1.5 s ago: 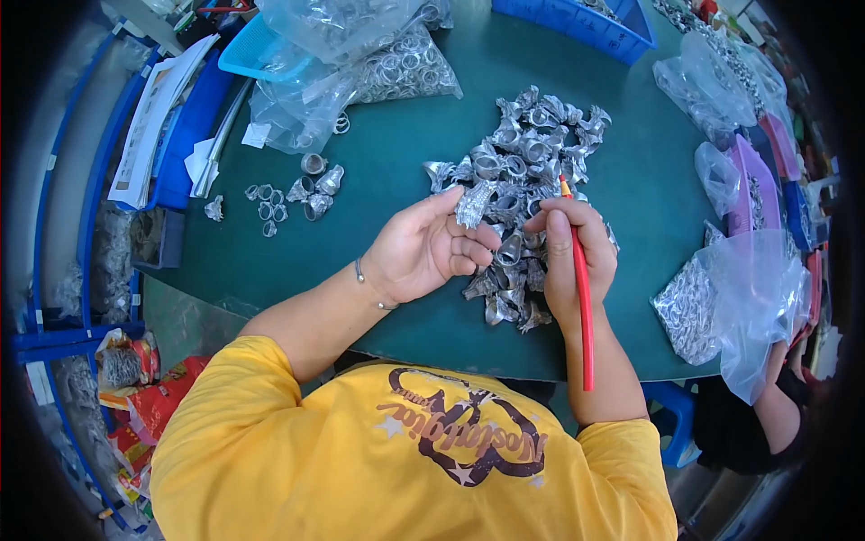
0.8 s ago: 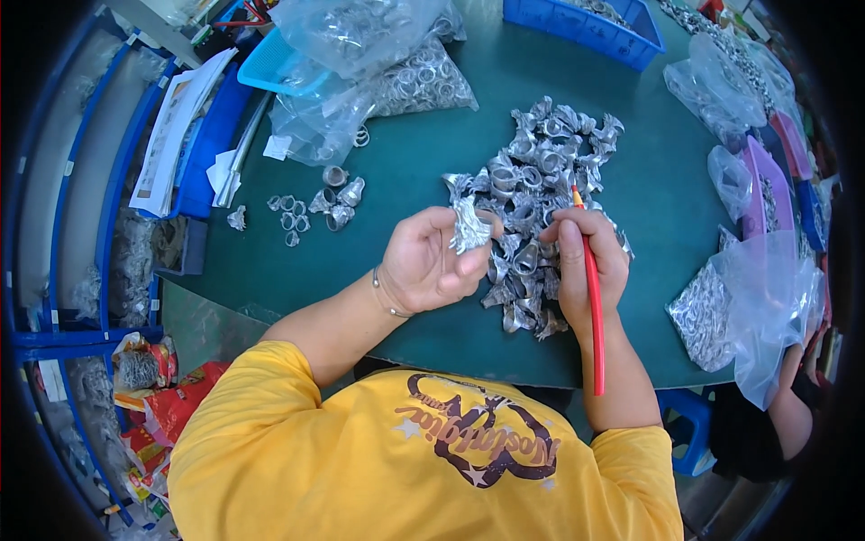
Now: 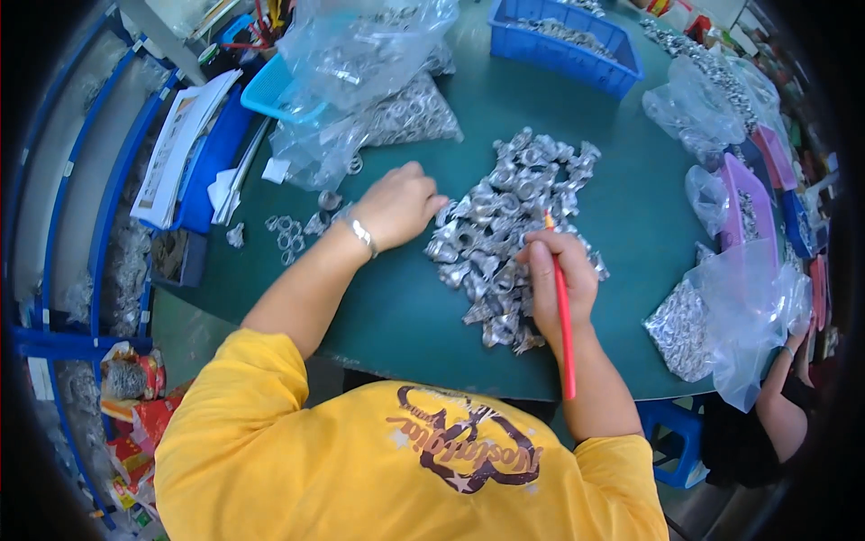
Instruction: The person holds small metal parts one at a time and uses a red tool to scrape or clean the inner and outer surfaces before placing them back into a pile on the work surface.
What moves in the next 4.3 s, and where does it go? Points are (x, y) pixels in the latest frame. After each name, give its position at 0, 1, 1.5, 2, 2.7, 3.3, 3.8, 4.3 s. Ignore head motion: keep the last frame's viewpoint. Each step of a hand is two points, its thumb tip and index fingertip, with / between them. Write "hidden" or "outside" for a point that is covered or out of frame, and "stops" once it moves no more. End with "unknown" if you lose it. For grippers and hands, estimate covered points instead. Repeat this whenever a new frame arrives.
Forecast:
red pencil-like tool: (562, 303) (569, 304) (595, 299) (593, 300) (546, 301) (546, 299) (556, 290) (530, 296)
silver metal ring casting: (445, 212) (496, 261) (491, 260) (492, 264) (505, 250) (509, 252) hidden hidden
left hand: (432, 202)/(426, 198) (500, 274)/(505, 244) (502, 280)/(508, 243) (499, 282)/(503, 245) (482, 267)/(490, 236) (487, 269)/(483, 253) (403, 69)/(402, 56) (501, 266)/(499, 258)
right hand: (531, 247)/(529, 241) (540, 248)/(542, 225) (530, 263)/(542, 271) (529, 259)/(538, 265) (503, 272)/(536, 254) (514, 262)/(535, 254) (551, 239)/(569, 238) (509, 260)/(532, 257)

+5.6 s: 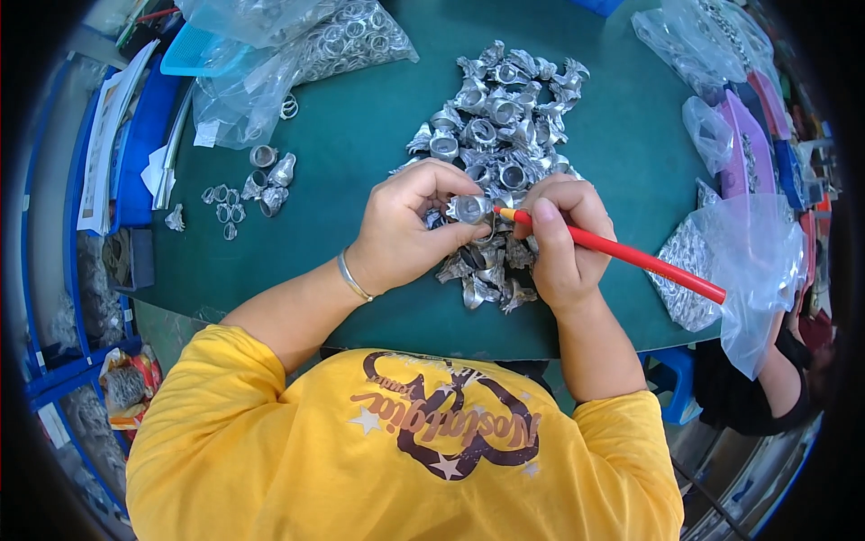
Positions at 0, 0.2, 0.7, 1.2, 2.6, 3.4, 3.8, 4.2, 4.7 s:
red pencil-like tool: (611, 249) (604, 251) (616, 244) (619, 238) (603, 275) (600, 280) (546, 258) stops
silver metal ring casting: (468, 210) (465, 209) (470, 188) (315, 23) hidden hidden hidden hidden hidden
left hand: (472, 231)/(474, 195) (482, 231)/(473, 197) (449, 172)/(472, 159) (313, 42)/(276, 51) (465, 215)/(478, 168) (462, 223)/(484, 186) (451, 187)/(460, 170) (461, 203)/(474, 174) (473, 225)/(462, 175)
right hand: (532, 203)/(533, 211) (524, 210)/(526, 215) (553, 189)/(549, 194) (563, 179)/(556, 185) (534, 222)/(540, 217) (521, 227)/(529, 225) (491, 214)/(517, 190) (504, 199)/(536, 179) (500, 196)/(526, 193)

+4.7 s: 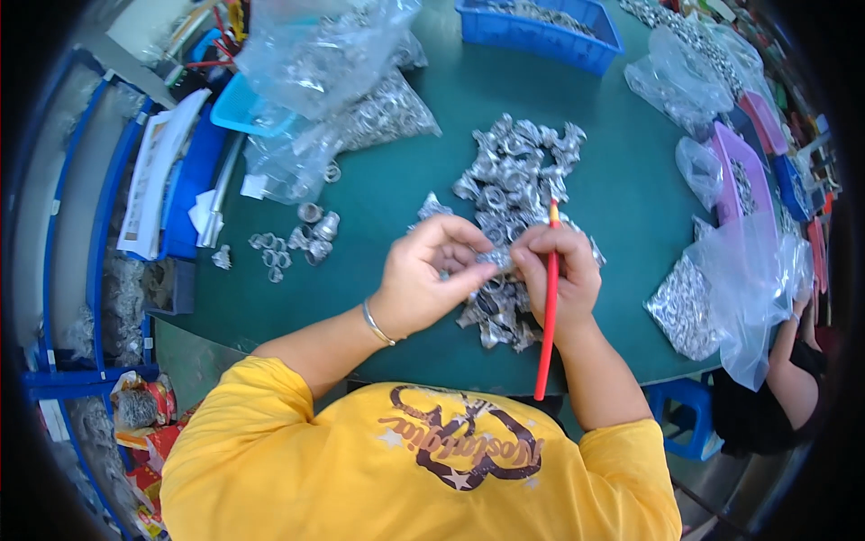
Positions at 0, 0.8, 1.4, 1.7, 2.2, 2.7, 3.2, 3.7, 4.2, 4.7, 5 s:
red pencil-like tool: (551, 298) (554, 307) (539, 305) (594, 311) (582, 325) (591, 309) (572, 298) (563, 309) (555, 307) (542, 303) (593, 308)
silver metal ring casting: hidden (434, 197) (484, 263) (483, 262) (481, 269) (482, 261) (494, 251) (315, 12) hidden hidden hidden
silver metal ring casting: hidden hidden hidden hidden hidden hidden hidden hidden (435, 218) (478, 263) (477, 266)
left hand: (488, 276)/(479, 235) (439, 204)/(422, 200) (489, 284)/(491, 246) (484, 282)/(485, 247) (485, 280)/(486, 256) (489, 277)/(482, 245) (467, 252)/(473, 237) (323, 43)/(284, 16) (440, 228)/(433, 218) (481, 285)/(482, 251) (482, 282)/(479, 254)
right hand: (510, 251)/(530, 247) (522, 250)/(533, 250) (508, 257)/(520, 246) (549, 262)/(550, 240) (514, 287)/(521, 284) (532, 267)/(537, 260) (512, 260)/(531, 243) (512, 258)/(526, 251) (502, 259)/(518, 253) (502, 260)/(510, 246) (523, 274)/(526, 260)

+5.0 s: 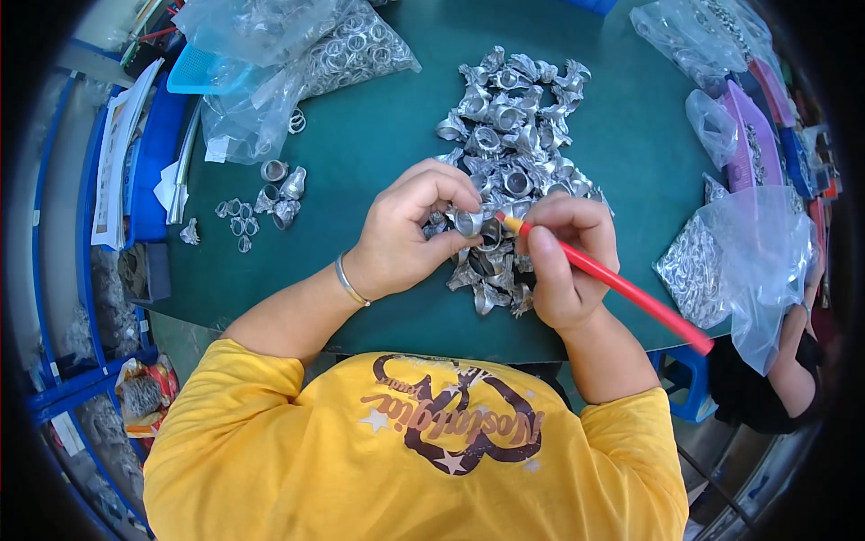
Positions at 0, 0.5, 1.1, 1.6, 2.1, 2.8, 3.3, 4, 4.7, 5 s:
red pencil-like tool: (607, 276) (599, 285) (591, 253) (571, 271) (567, 271) (579, 269) (602, 285) (606, 283) (575, 269) (565, 271)
silver metal ring casting: (468, 220) (468, 224) (493, 197) outside hidden hidden hidden hidden hidden hidden
silver metal ring casting: hidden hidden hidden hidden (443, 203) (477, 210) (476, 217) (476, 223) (485, 205) (455, 191)
left hand: (474, 238)/(469, 207) (464, 238)/(472, 209) (452, 217)/(438, 188) outside (449, 215)/(439, 194) (471, 237)/(476, 194) (482, 240)/(484, 196) (481, 246)/(486, 207) (421, 175)/(458, 189) (443, 204)/(425, 192)
right hand: (523, 232)/(527, 215) (504, 233)/(518, 239) (514, 210)/(534, 186) (516, 208)/(525, 196) (510, 208)/(517, 199) (532, 198)/(535, 183) (510, 230)/(528, 234) (505, 228)/(524, 238) (503, 209)/(522, 199) (510, 201)/(521, 194)

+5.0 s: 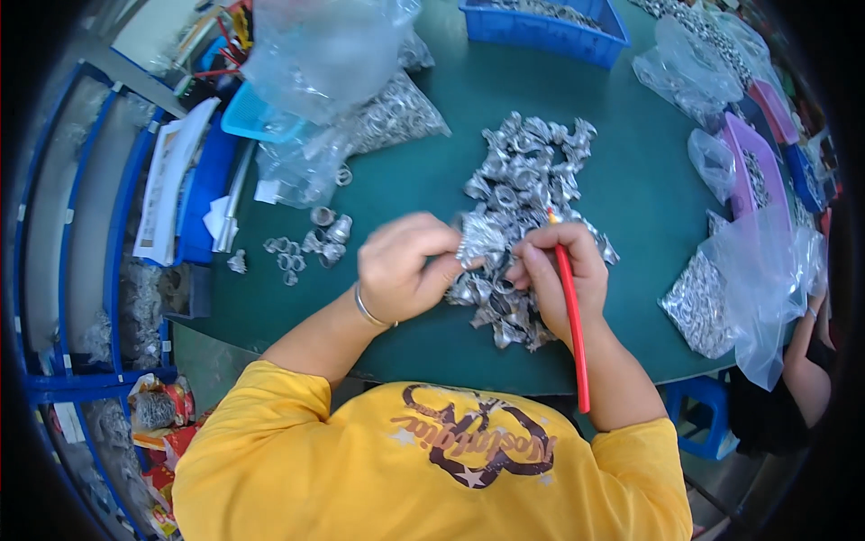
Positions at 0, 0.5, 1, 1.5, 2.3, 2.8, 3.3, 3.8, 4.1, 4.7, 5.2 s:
red pencil-like tool: (572, 307) (570, 311) (548, 304) (572, 308) (611, 302) (598, 308) (602, 300) (610, 298) (581, 299) (597, 309) (591, 312)
silver metal ring casting: hidden hidden (497, 245) (485, 259) (490, 261) (491, 266) (475, 235) hidden hidden hidden hidden
left hand: (467, 250)/(453, 239) (439, 265)/(439, 233) (486, 248)/(495, 231) (492, 275)/(492, 244) (487, 276)/(495, 244) (495, 279)/(502, 253) (473, 258)/(448, 231) (488, 241)/(488, 225) (498, 268)/(490, 238) (499, 275)/(492, 247) (499, 275)/(488, 248)
right hand: (524, 248)/(533, 242) (529, 249)/(532, 245) (503, 263)/(526, 242) (531, 245)/(527, 220) (542, 261)/(545, 254) (511, 269)/(529, 275) (564, 236)/(553, 231) (572, 225)/(560, 217) (535, 240)/(532, 225) (527, 269)/(543, 271) (519, 275)/(535, 277)

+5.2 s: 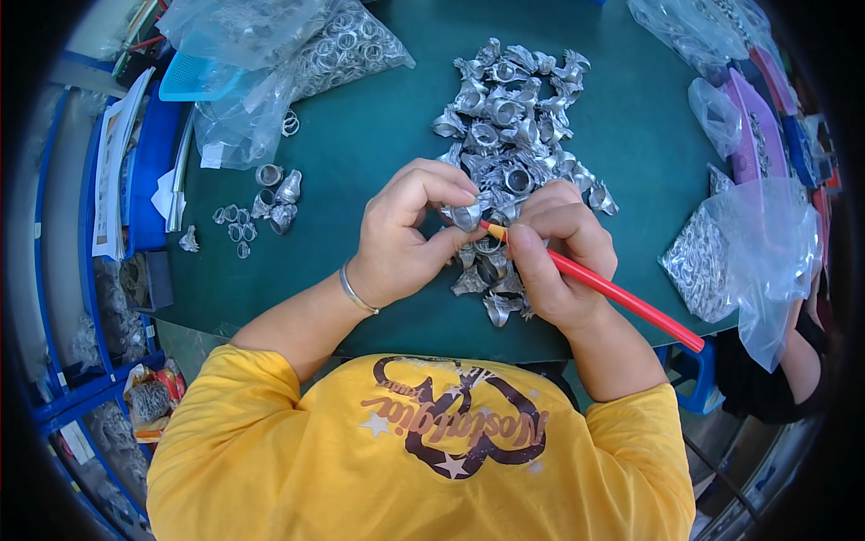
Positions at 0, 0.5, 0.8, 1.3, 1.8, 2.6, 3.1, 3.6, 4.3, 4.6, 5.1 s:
red pencil-like tool: (595, 280) (600, 275) (607, 265) (597, 279) (607, 272) (612, 257) (539, 260) (551, 268) (618, 259) (615, 258) (608, 266)
silver metal ring casting: hidden hidden hidden hidden hidden hidden (466, 181) (470, 214) (467, 208) (471, 211) (466, 220)
left hand: (480, 230)/(465, 200) (473, 232)/(474, 203) (478, 242)/(471, 189) (487, 242)/(472, 191) (485, 250)/(476, 196) (334, 12)/outside (474, 206)/(463, 166) (471, 234)/(476, 193) (475, 225)/(476, 189) (475, 228)/(482, 195) (484, 239)/(478, 206)
right hand: (506, 232)/(527, 236) (512, 216)/(527, 223) (523, 205)/(542, 215) (512, 232)/(532, 235) (533, 215)/(544, 211) (553, 177)/(549, 166) (495, 202)/(504, 184) (495, 215)/(514, 197) (523, 214)/(541, 218) (516, 214)/(535, 221) (503, 221)/(523, 227)

